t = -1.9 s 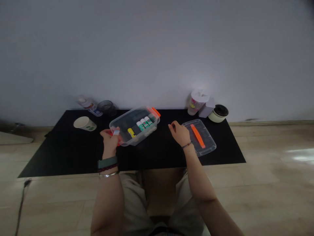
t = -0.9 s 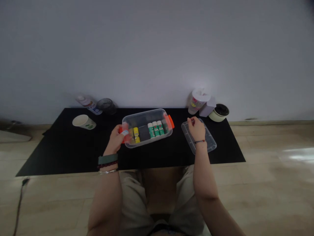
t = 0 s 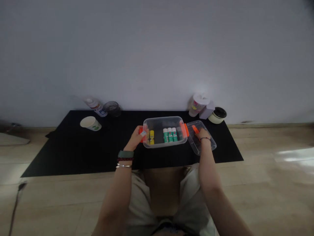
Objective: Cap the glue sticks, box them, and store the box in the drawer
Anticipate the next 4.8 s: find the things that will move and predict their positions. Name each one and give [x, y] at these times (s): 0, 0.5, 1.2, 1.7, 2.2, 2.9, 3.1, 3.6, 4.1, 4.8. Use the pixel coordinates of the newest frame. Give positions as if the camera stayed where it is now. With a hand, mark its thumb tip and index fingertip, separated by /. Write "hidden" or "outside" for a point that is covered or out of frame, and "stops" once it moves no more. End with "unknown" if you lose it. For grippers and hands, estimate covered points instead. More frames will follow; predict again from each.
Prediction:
clear plastic box with orange latches: [164, 132] [164, 132] [169, 134] stops
clear lid with orange handle: [200, 137] [207, 129] [171, 126] [169, 130] stops
green and white glue stick: [170, 134] [170, 135] hidden hidden hidden hidden hidden [175, 138] stops
green and white glue stick: [175, 134] [174, 135] hidden hidden hidden hidden hidden [180, 138] stops
left hand: [148, 131]/[145, 129] [149, 129]/[146, 128] [151, 128]/[150, 129] [148, 124]/[153, 129] [153, 129]/[152, 130] [154, 128]/[152, 131] [153, 128]/[152, 130] [153, 128]/[152, 130] [153, 128]/[152, 130] [152, 128]/[151, 128]
right hand: [195, 134]/[199, 131] [206, 129]/[207, 125] [170, 129]/[170, 125] [168, 133]/[161, 123] [167, 134]/[162, 125] [163, 128]/[165, 120] [164, 128]/[166, 120] [190, 127]/[189, 126] [188, 129]/[191, 123] [187, 128]/[189, 123]

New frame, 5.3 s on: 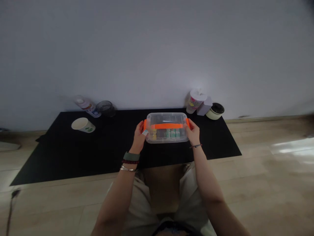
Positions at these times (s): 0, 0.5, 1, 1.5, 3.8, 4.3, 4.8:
clear plastic box with orange latches: [167, 129] [167, 129] [167, 129] [167, 129] [168, 138] [166, 138] [167, 133]
green and white glue stick: [173, 134] [173, 133] [172, 133] [172, 133] [175, 147] hidden hidden
green and white glue stick: [178, 133] [177, 133] [177, 133] [177, 133] [180, 146] hidden hidden
left hand: [149, 128]/[144, 121] [150, 128]/[147, 121] [150, 129]/[148, 120] [152, 129]/[146, 121] [170, 188]/[175, 180] [168, 197]/[175, 189] unknown
right hand: [184, 124]/[187, 119] [184, 124]/[187, 118] [184, 123]/[186, 118] [184, 123]/[186, 118] [190, 173]/[191, 170] [178, 135]/[175, 130] [170, 126]/[164, 123]

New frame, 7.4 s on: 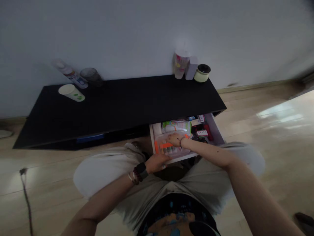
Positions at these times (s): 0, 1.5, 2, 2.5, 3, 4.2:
right hand: [172, 143]/[168, 142] [172, 123]/[168, 111] [171, 121]/[167, 111] [171, 129]/[167, 123] [176, 83]/[176, 72] [174, 88]/[173, 80]

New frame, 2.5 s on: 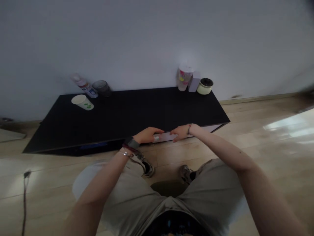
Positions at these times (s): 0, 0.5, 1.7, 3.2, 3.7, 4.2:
clear plastic box with orange latches: hidden hidden hidden [169, 139] [176, 143] [183, 146]
clear lid with orange handle: hidden hidden hidden [169, 136] [176, 139] [182, 142]
white drawer: [185, 132] [184, 133] [184, 133] [186, 139] [189, 149] [189, 155]
left hand: [160, 137]/[165, 132] [135, 101]/[133, 91] [143, 104]/[144, 96] [161, 153]/[166, 147] [163, 165]/[168, 162] [162, 173]/[173, 178]
right hand: [173, 141]/[169, 135] [178, 97]/[179, 87] [177, 101]/[176, 94] unknown

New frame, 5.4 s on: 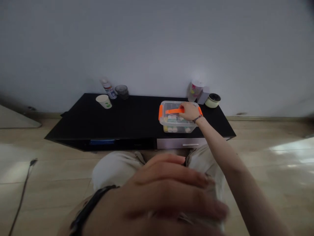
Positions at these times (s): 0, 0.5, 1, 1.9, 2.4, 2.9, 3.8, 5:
clear plastic box with orange latches: [180, 119] [168, 113] [168, 112] [168, 111] [165, 109] [146, 100] stops
clear lid with orange handle: [180, 112] [168, 108] [168, 109] [168, 108] [198, 91] [193, 113] stops
green and white glue stick: hidden hidden hidden hidden [169, 114] [169, 114] [151, 107] [169, 127]
green and white glue stick: hidden hidden hidden hidden [173, 113] [173, 113] hidden [156, 101]
right hand: [180, 113]/[180, 110] [169, 108]/[167, 104] [184, 106]/[184, 109] [166, 108]/[169, 108] [198, 90]/[195, 92] [190, 113]/[194, 112] unknown

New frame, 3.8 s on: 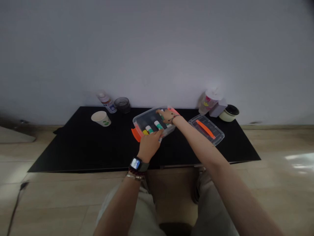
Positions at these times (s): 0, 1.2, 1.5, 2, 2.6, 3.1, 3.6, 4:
green and white glue stick: [159, 126] [182, 155] [174, 140] [173, 135] [171, 132] [178, 135] [181, 145] [183, 147]
green and white glue stick: hidden [166, 121] [166, 121] [161, 119] [159, 108] [169, 133] stops
left hand: [161, 136]/[163, 130] [185, 147]/[189, 157] [176, 144]/[174, 139] [173, 137]/[172, 133] [172, 134]/[171, 131] [181, 134]/[181, 138] [185, 139]/[185, 147] [186, 138]/[190, 150]

